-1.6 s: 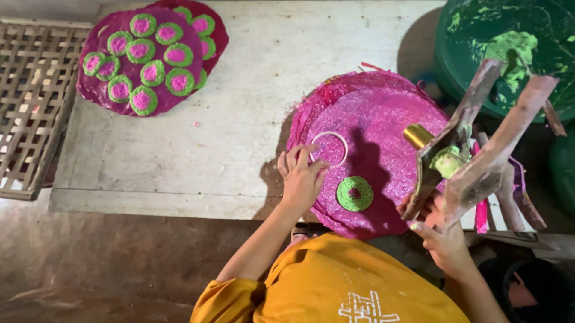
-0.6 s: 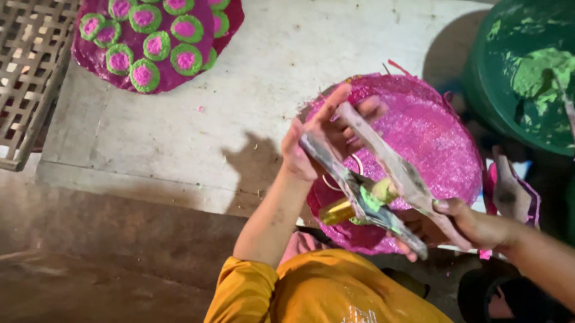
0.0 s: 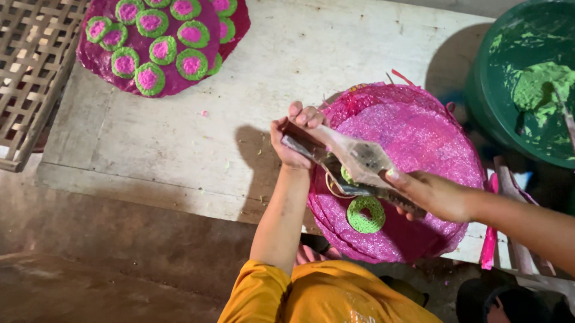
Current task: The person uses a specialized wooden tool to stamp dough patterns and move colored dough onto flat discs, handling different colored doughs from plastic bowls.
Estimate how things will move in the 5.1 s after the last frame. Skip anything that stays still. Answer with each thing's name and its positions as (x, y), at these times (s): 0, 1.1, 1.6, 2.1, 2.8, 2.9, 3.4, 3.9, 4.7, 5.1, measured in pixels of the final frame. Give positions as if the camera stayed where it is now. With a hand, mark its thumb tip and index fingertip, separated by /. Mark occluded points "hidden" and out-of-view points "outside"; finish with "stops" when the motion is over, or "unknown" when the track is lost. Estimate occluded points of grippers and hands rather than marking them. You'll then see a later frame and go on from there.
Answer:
wooden press mold with brass tube: (346, 175) (418, 155) (476, 164) (392, 164) (352, 140) (353, 135) (348, 135) (476, 140) (440, 209) (406, 292)
wooden press plunger: (364, 160) (454, 143) (523, 173) (424, 156) (368, 125) (373, 120) (363, 122) (513, 140) (465, 231) outside
white plastic ring: (342, 181) (342, 181) (346, 158) (347, 144) (347, 144) (347, 144) (347, 144) (352, 139) (386, 124) (386, 124)
left hand: (276, 123)/(292, 119) (344, 135)/(350, 114) (338, 183)/(343, 127) (328, 89)/(379, 79) (285, 85)/(300, 95) (293, 84)/(305, 92) (288, 76)/(299, 86) (356, 164)/(345, 107) (434, 228)/(444, 204) (403, 284)/(417, 280)
right hand: (391, 172)/(404, 210) (478, 167)/(452, 189) (547, 209)/(459, 205) (451, 177)/(421, 192) (388, 135)/(406, 164) (391, 132)/(407, 154) (382, 134)/(385, 151) (536, 175)/(470, 183) (480, 272)/(483, 243) outside/(514, 307)

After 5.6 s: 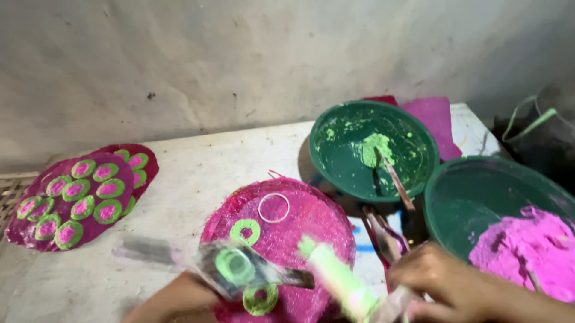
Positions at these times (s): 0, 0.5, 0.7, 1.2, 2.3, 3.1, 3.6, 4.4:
wooden press mold with brass tube: (232, 266) (306, 182) (305, 158) (324, 143) (267, 198) (191, 226) (193, 227) (185, 256)
wooden press plunger: (368, 301) (318, 141) (314, 121) (334, 110) (298, 156) (195, 176) (192, 177) (213, 208)
green-smeared wooden spatula: (395, 179) (398, 161) (399, 154) (383, 145) (339, 194) (239, 242) (238, 247) (251, 225)
left hand: (246, 283)/(249, 286) (321, 191)/(325, 194) (321, 161)/(324, 166) (338, 149)/(340, 150) (282, 200)/(272, 166) (203, 220)/(186, 201) (199, 226)/(182, 202) (198, 259)/(182, 227)
right hand: (403, 311)/(414, 293) (392, 166)/(395, 145) (406, 165)/(407, 158) (382, 149)/(385, 150) (360, 195)/(349, 195) (259, 255)/(246, 236) (252, 261)/(243, 242) (249, 241)/(241, 236)

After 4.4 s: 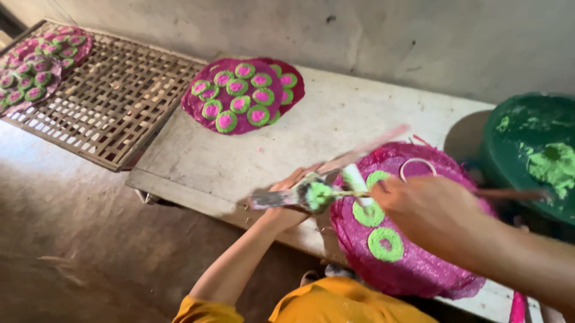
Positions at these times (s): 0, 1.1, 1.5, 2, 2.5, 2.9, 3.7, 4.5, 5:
wooden press mold with brass tube: (311, 195) (309, 166) (337, 167) (346, 185) (469, 235) (428, 254) (450, 228) (458, 209) (493, 217)
wooden press plunger: (350, 163) (321, 117) (361, 111) (378, 144) (562, 205) outside (494, 241) (507, 224) (539, 244)
white plastic ring: (418, 172) (418, 172) (418, 172) (418, 172) (418, 172) (418, 172) (418, 172) (418, 172) (373, 199)
green-smeared wooden spatula: (404, 194) (345, 193) (371, 189) outside outside stops
left hand: (321, 202)/(317, 168) (315, 165)/(299, 135) (342, 164)/(330, 121) (363, 200)/(362, 186) (470, 266)/(502, 262) (445, 280)/(442, 259) (386, 168)/(383, 143) (359, 258)/(339, 241) (366, 222)/(371, 174)
right hand: (399, 207)/(389, 199) (353, 210)/(346, 194) (383, 208)/(382, 193) outside outside/(557, 169) (561, 277)/outside (466, 288)/(454, 257) (461, 271)/(449, 242) (488, 277)/(478, 250)

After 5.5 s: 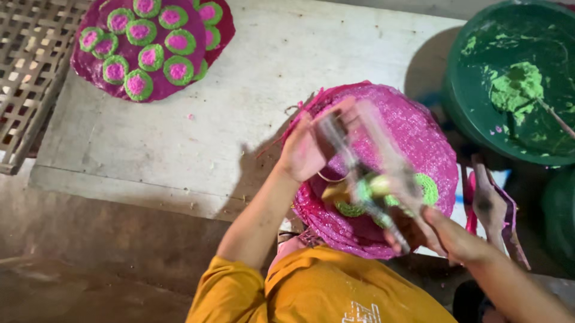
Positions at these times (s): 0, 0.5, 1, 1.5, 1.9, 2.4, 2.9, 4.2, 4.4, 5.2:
wooden press mold with brass tube: (359, 184) (340, 154) (334, 144) (329, 154) (419, 141) (446, 153) (368, 142) (363, 126) (419, 120) (445, 175)
wooden press plunger: (400, 179) (360, 138) (358, 133) (349, 143) (459, 136) (487, 158) (391, 128) (380, 117) (445, 113) (476, 177)
white plastic ring: (334, 166) (334, 166) (334, 166) (334, 166) (332, 159) (347, 127) (340, 129) (340, 129) (335, 126) (359, 151)
left hand: (303, 114)/(352, 99) (271, 92)/(288, 95) (280, 91)/(291, 97) (276, 91)/(284, 101) (325, 175)/(328, 120) (345, 151)/(348, 95) (301, 53)/(338, 59) (297, 78)/(331, 70) (345, 139)/(326, 94) (404, 199)/(421, 148)
right hand: (426, 209)/(386, 205) (384, 148)/(387, 184) (373, 144)/(391, 170) (371, 155)/(382, 184) (483, 162)/(435, 179) (508, 194)/(448, 185) (414, 142)/(405, 176) (412, 128)/(417, 153) (467, 134)/(436, 159) (475, 226)/(459, 222)

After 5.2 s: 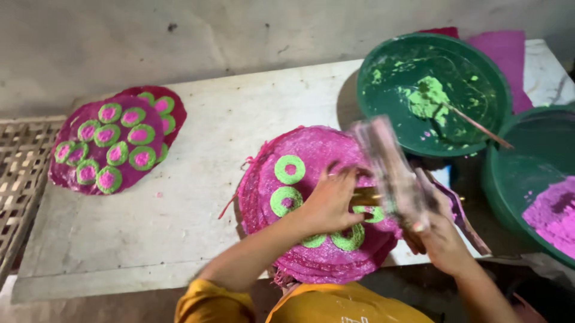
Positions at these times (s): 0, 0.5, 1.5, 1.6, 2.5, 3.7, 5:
wooden press mold with brass tube: (382, 188) (359, 307) (338, 188) (344, 186) (310, 194) (363, 143) (300, 182)
wooden press plunger: (404, 184) (401, 315) (376, 149) (372, 147) (318, 149) (376, 95) (342, 143)
white plastic ring: (314, 186) (329, 195) stops
green-smeared wooden spatula: (476, 126) (476, 126) (476, 126) (476, 126) (443, 106) (398, 178) (432, 184)
left hand: (359, 219)/(357, 171) (345, 312)/(356, 296) (358, 210)/(347, 197) (364, 195)/(361, 181) (334, 199)/(327, 191) (371, 137)/(345, 100) (316, 212)/(314, 187)
right hand: (415, 226)/(408, 227) outside/(418, 293) (438, 194)/(437, 144) (422, 200)/(421, 155) (440, 103)/(441, 86) (422, 196)/(410, 174) (467, 200)/(449, 178)

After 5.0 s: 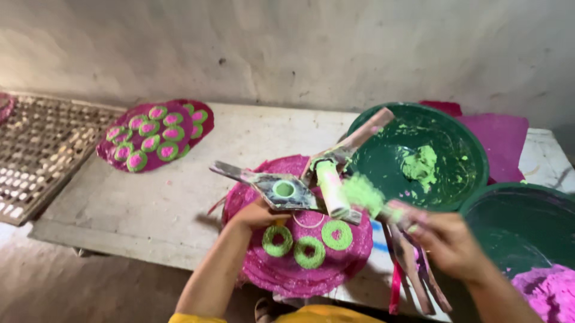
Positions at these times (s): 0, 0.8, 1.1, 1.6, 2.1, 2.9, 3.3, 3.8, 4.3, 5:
wooden press mold with brass tube: (284, 191) (338, 190) (271, 192) (237, 231) (232, 225) (432, 267) (469, 268) (517, 269) (547, 270) (452, 241)
wooden press plunger: (327, 166) (351, 148) (290, 148) (259, 187) (233, 189) (465, 224) (489, 224) (537, 227) outside (499, 206)
green-smeared wooden spatula: (400, 217) (420, 200) (464, 172) (452, 177) (474, 193) stops
pink-smeared wooden spatula: hidden hidden hidden hidden outside outside outside outside outside (558, 255)
left hand: (291, 220)/(296, 199) (350, 205)/(334, 158) (290, 210)/(287, 202) (253, 245)/(257, 236) (243, 241)/(248, 214) (465, 292)/(468, 289) (498, 285)/(499, 269) (549, 274)/(534, 244) (573, 276)/(573, 234) (467, 248)/(461, 216)
right hand: (413, 227)/(401, 205) (425, 205)/(405, 183) (464, 173)/(463, 176) (440, 187)/(449, 155) outside outside outside outside outside (564, 279)/(550, 266)

